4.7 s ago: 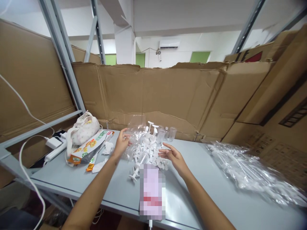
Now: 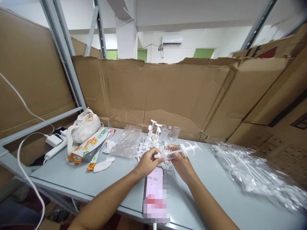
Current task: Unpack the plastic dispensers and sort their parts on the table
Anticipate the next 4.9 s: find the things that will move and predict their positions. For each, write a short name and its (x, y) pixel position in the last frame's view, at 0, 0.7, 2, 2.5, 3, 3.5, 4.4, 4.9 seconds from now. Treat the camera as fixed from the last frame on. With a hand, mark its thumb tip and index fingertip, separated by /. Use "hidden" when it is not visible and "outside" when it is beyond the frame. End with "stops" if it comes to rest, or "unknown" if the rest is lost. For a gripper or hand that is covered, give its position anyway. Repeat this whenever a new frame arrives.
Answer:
clear dispenser barrel: (172, 153) (174, 151) (176, 150) (164, 173) (165, 160) (180, 148) (193, 141) (190, 141)
white dispenser plunger: (189, 148) (190, 148) (191, 144) (155, 155) (151, 148) (153, 128) (172, 133) (172, 134)
left hand: (164, 157)/(160, 159) (159, 151)/(159, 160) (156, 155)/(157, 151) (160, 158)/(165, 153) (152, 144)/(158, 144) (153, 122)/(156, 123) (177, 135)/(179, 132) (171, 139)/(173, 139)
right hand: (175, 152)/(171, 146) (177, 149)/(172, 145) (179, 147)/(174, 148) (165, 161)/(153, 166) (163, 161)/(161, 158) (176, 149)/(181, 144) (191, 142)/(197, 139) (191, 144)/(197, 140)

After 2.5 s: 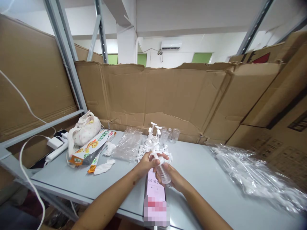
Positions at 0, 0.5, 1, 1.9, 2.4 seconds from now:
clear dispenser barrel: (164, 175) (166, 163) (182, 151) (194, 144) (192, 144)
white dispenser plunger: (155, 157) (151, 150) (154, 131) (172, 135) (172, 137)
left hand: (160, 160)/(165, 155) (152, 146)/(158, 146) (153, 124)/(156, 126) (177, 137)/(179, 134) (171, 142)/(173, 141)
right hand: (165, 164)/(153, 169) (163, 163)/(161, 161) (176, 152)/(180, 147) (191, 144)/(197, 142) (190, 147)/(196, 142)

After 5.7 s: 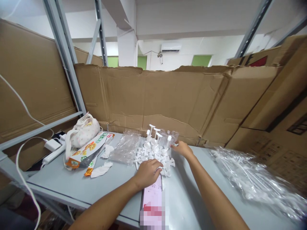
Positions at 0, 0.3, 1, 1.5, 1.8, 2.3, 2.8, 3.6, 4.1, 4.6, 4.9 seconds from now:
clear dispenser barrel: (175, 146) (176, 145) (180, 141) stops
clear plastic bag: hidden hidden hidden hidden hidden hidden (244, 167) (244, 159) (195, 147) (138, 139) (131, 137)
clear dispenser with white plunger: hidden hidden hidden hidden hidden hidden hidden (248, 173) (197, 156) (145, 148) (140, 146)
left hand: (160, 169)/(163, 168) (161, 170)/(164, 168) (160, 169)/(163, 168) (161, 170)/(163, 168) (161, 170)/(164, 169) (161, 170)/(164, 169) (160, 169)/(163, 169) (158, 163)/(161, 163) (161, 178)/(168, 163) (152, 157)/(142, 143) unknown
right hand: (171, 145)/(175, 144) (191, 154)/(194, 146) (181, 150)/(183, 142) (181, 140)/(187, 134) (179, 137)/(184, 134) unknown

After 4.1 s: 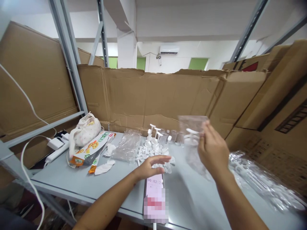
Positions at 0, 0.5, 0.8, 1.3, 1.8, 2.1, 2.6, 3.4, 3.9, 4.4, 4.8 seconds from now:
clear plastic bag: (195, 144) (142, 137) (137, 134) (137, 140) (158, 139) (161, 144) (166, 144) (164, 158) (163, 152) (183, 144) (185, 140)
clear dispenser with white plunger: (197, 152) (148, 146) (145, 143) (146, 145) (164, 141) (169, 147) (173, 148) (169, 155) (162, 148) (148, 139) (138, 136)
left hand: (164, 172)/(170, 159) (155, 154)/(144, 141) unknown
right hand: (201, 134)/(201, 121) (154, 149)/(145, 139) (141, 163)/(136, 145) (153, 159)/(157, 146) (175, 146)/(173, 145) (175, 149)/(174, 149) (180, 148)/(181, 145) (180, 158)/(174, 148) (180, 151)/(178, 148) (199, 145)/(197, 142) (200, 143)/(201, 139)

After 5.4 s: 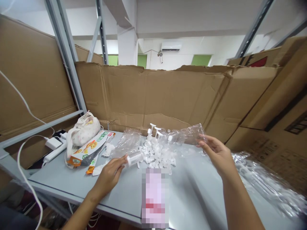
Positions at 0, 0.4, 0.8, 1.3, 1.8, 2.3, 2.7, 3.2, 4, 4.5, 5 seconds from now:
clear plastic bag: (185, 137) (190, 135) (184, 136) (180, 134) (180, 132) (176, 131) (185, 133) (176, 146) (166, 180) (163, 152) (165, 137)
clear dispenser with white plunger: (135, 158) (132, 173) (132, 173) (134, 173) (136, 173) (139, 173) stops
left hand: (123, 167)/(128, 162) (119, 182)/(125, 178) (120, 183)/(126, 177) (145, 178)/(153, 173) (157, 150)/(156, 147) (154, 147)/(151, 147) (153, 148)/(154, 145) (145, 139)/(151, 140) (153, 147)/(151, 148) (151, 144)/(150, 144) (153, 148)/(152, 147)
right hand: (200, 141)/(200, 136) (206, 141)/(207, 134) (199, 142)/(200, 132) (195, 138)/(197, 128) (196, 135)/(200, 126) (180, 146)/(180, 135) (180, 145)/(176, 140) (186, 155)/(178, 154) (174, 150)/(172, 151) stops

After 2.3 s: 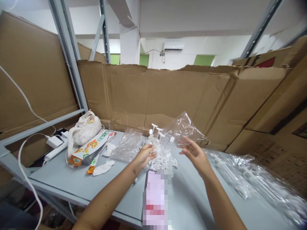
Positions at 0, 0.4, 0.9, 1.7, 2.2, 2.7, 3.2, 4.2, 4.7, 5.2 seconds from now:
clear plastic bag: (178, 132) (188, 134) (179, 148) (168, 182) (165, 153) (168, 138) (175, 133) (162, 129) (129, 137) (129, 146)
left hand: (156, 148)/(152, 148) (154, 149)/(155, 146) (147, 139)/(152, 140) (155, 148)/(153, 149) (153, 145)/(152, 145) (155, 149)/(154, 148) (162, 160)/(162, 147) (148, 142)/(147, 138) (116, 142)/(115, 134) (118, 147)/(118, 140)
right hand: (183, 148)/(183, 137) (182, 146)/(179, 142) (189, 157)/(180, 156) (176, 151)/(174, 153) (176, 154)/(172, 155) (176, 154)/(172, 154) (182, 152)/(175, 148) (173, 156)/(166, 152) (177, 153)/(171, 151) (177, 154)/(172, 152)

